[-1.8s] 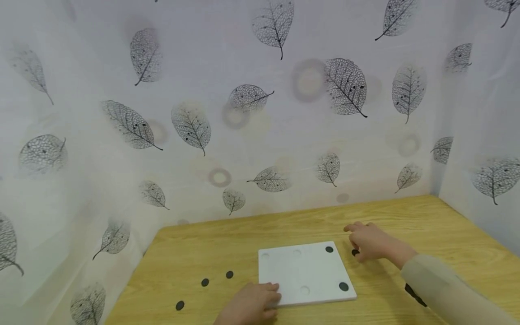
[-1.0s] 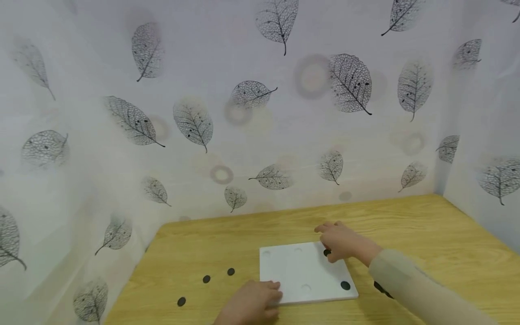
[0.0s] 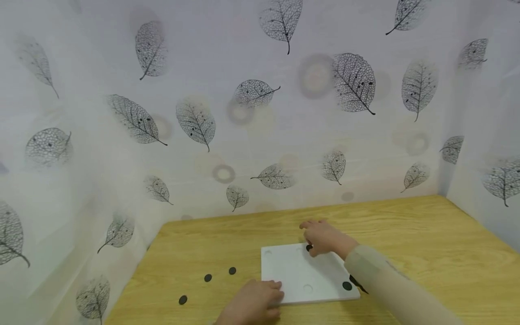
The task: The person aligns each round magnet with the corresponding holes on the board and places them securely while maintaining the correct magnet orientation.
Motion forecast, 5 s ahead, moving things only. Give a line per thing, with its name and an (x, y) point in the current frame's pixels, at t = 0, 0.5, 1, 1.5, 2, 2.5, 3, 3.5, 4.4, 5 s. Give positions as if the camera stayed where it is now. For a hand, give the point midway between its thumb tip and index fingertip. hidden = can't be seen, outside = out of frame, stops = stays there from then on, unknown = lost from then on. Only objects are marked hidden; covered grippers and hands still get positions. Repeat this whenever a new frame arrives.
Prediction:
black round magnet: (310, 247) (304, 248) (299, 249) stops
right hand: (313, 250) (308, 251) (303, 251) (302, 251) (301, 251) (298, 251) (296, 250) (299, 251) (302, 253) (307, 267)

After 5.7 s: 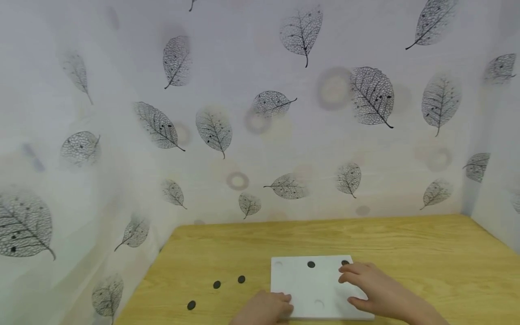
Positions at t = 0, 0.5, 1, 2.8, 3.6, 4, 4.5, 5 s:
left hand: outside outside outside outside (288, 324) outside (281, 297) (261, 279)
right hand: (344, 294) (351, 303) (359, 323) unknown

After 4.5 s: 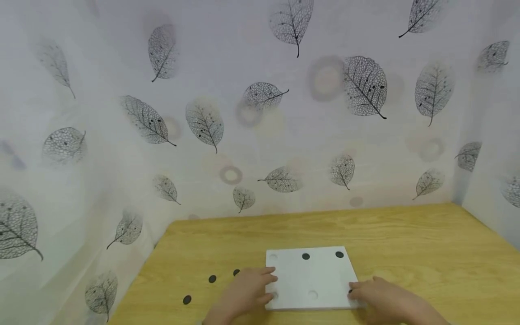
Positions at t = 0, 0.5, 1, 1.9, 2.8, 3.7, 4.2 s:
black round magnet: (236, 272) (236, 272) (236, 272) (236, 272) (238, 271) (252, 272) (257, 273)
left hand: (275, 290) (255, 273) (242, 271) (237, 275) (236, 274) (251, 274) (255, 276)

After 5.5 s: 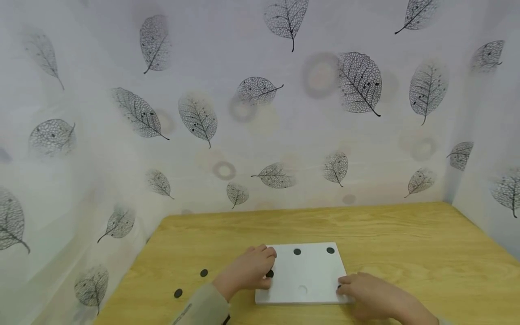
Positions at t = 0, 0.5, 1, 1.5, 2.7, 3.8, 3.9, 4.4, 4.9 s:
black round magnet: (270, 274) (281, 279) (290, 280) (296, 283) (303, 290) stops
left hand: (268, 275) (280, 281) (291, 279) (295, 283) (304, 291) (303, 292) (303, 292) (300, 294) (270, 290)

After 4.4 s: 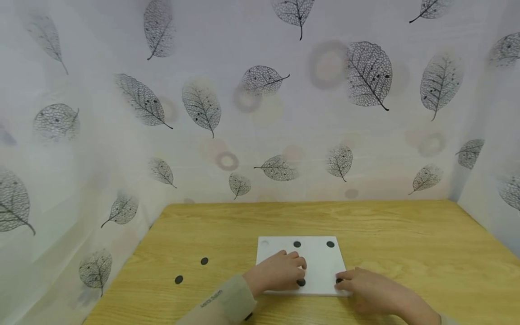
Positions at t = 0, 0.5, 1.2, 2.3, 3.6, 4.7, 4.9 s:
black round magnet: (204, 261) (204, 261) hidden (206, 262) (213, 264) (248, 257) (254, 255)
left hand: (299, 286) (269, 282) (216, 270) (205, 265) (211, 267) (246, 261) (254, 260)

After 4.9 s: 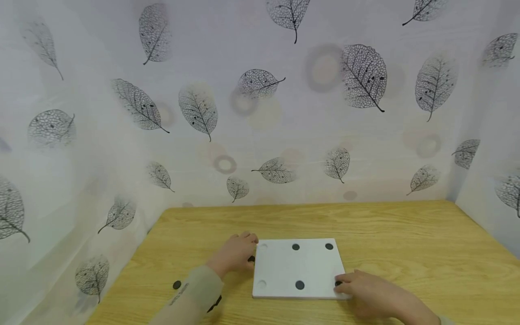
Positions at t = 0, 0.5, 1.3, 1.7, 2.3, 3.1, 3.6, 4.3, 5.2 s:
black round magnet: (252, 258) (259, 253) (263, 247) stops
left hand: (252, 263) (259, 253) (262, 248) (263, 248) (264, 249) (264, 249) (264, 249) (253, 258) (227, 271)

